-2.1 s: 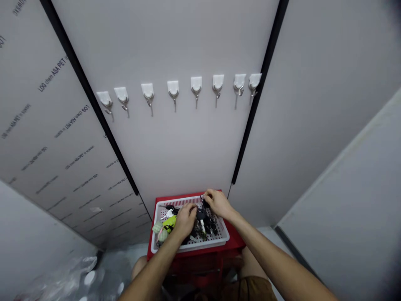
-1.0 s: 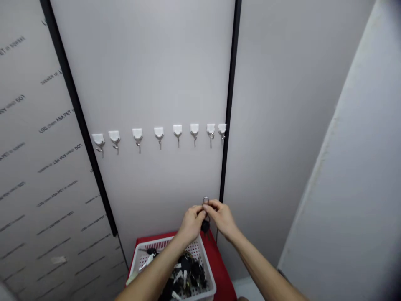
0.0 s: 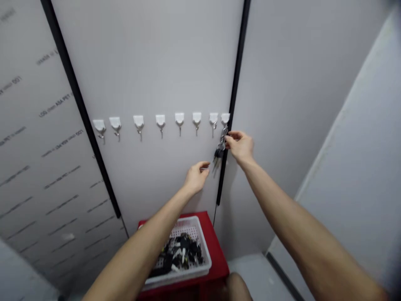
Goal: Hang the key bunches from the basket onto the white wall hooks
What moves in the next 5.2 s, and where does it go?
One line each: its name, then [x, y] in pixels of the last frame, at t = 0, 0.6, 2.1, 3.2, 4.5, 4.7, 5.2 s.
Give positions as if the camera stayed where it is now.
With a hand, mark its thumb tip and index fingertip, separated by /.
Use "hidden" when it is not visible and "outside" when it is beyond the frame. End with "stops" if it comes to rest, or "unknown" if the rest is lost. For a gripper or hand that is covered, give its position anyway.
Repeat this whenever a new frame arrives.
key bunch with brass charm: [184, 247] [184, 247] [171, 239] [175, 237] [210, 146] [212, 148] [209, 150]
left hand: [207, 171]/[209, 164] [176, 242]/[180, 236] [166, 225]/[168, 221] [175, 224]/[176, 225] [207, 147]/[206, 141] [199, 162]/[199, 155] [175, 246]/[180, 240]
right hand: [226, 136]/[227, 134] [186, 237]/[180, 234] [180, 232]/[178, 236] [179, 229]/[179, 233] [216, 133]/[214, 131] [219, 141]/[217, 137] [188, 243]/[180, 242]

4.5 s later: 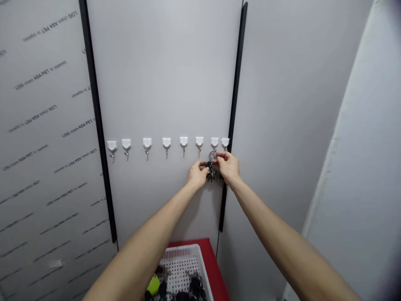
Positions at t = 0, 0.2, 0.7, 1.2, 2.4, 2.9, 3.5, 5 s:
black-headed keys on ring: hidden hidden outside [180, 296] [189, 243] [200, 159] [201, 163] [199, 163]
left hand: [208, 169]/[208, 164] [201, 184]/[201, 177] [174, 283]/[179, 275] [176, 300]/[181, 292] [189, 240]/[194, 236] [201, 164]/[199, 157] [188, 191]/[187, 183] [187, 279]/[187, 283]
right hand: [217, 157]/[215, 155] [220, 164]/[218, 161] [188, 279]/[179, 278] [189, 295]/[186, 291] [190, 233]/[190, 235] [206, 153]/[205, 152] [205, 172]/[201, 166] [193, 287]/[193, 284]

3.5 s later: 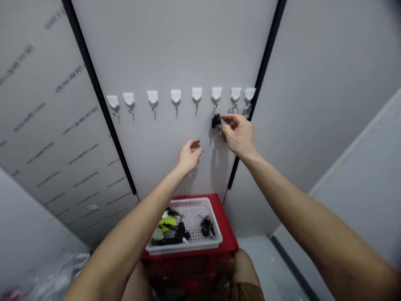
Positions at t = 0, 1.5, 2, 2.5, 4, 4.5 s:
black-headed keys on ring: hidden [200, 221] [195, 206] [197, 189] [196, 123] [196, 123]
left hand: [201, 152]/[200, 144] [200, 222]/[200, 224] unknown
right hand: [223, 130]/[218, 124] [205, 227]/[204, 225] [205, 207]/[202, 198] [208, 187]/[205, 183] [184, 204]/[179, 202] [173, 233]/[170, 228]

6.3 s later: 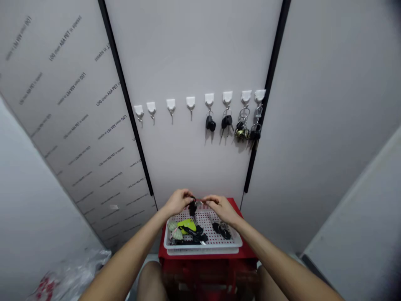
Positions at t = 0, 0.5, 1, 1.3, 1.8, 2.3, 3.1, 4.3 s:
black keys with long silver blades: [193, 207] [194, 189] [193, 167] [193, 166] [189, 130] [187, 126] [190, 124] [190, 124]
black keys on large ring: [222, 230] [222, 230] [222, 230] [222, 230] [222, 230] [222, 230] [220, 230] [171, 126]
left hand: [192, 200]/[194, 200] [194, 182]/[195, 181] [189, 161]/[190, 159] [187, 162]/[189, 159] [181, 135]/[183, 130] [178, 133]/[180, 124] [206, 230]/[210, 226] [169, 122]/[170, 124]
right hand: [206, 202]/[200, 202] [199, 183]/[197, 185] [196, 162]/[193, 160] [194, 161]/[193, 161] [194, 122]/[190, 121] [195, 115]/[192, 114] [223, 226]/[219, 228] [174, 113]/[170, 111]

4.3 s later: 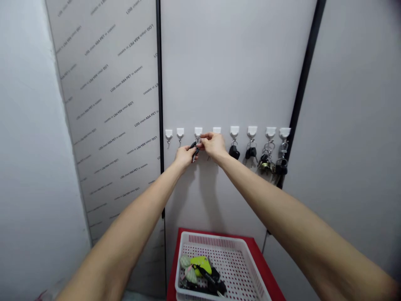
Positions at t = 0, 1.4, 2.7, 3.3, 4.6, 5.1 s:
small black key bunch: [219, 288] [217, 282] [180, 148] [180, 151] stops
keychain with neon tag, charms and black strap: [200, 268] [200, 268] [200, 268] [200, 268] [200, 271] [198, 258]
left hand: [197, 149]/[198, 151] [208, 275]/[209, 271] [180, 144]/[177, 145] [181, 172]/[180, 170] [195, 256]/[198, 252] [202, 225]/[206, 225]
right hand: [202, 141]/[199, 138] [227, 288]/[220, 287] [184, 144]/[179, 142] [189, 164]/[185, 159] [218, 296]/outside [204, 214]/[205, 216]

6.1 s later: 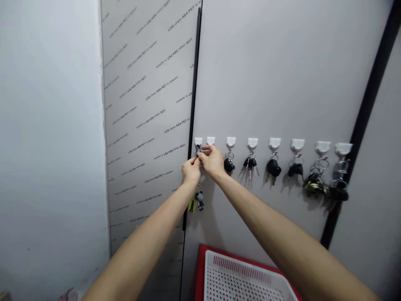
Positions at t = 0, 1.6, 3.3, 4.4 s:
right hand: [199, 153]/[200, 150] outside outside/[278, 300] [322, 257]/[307, 243]

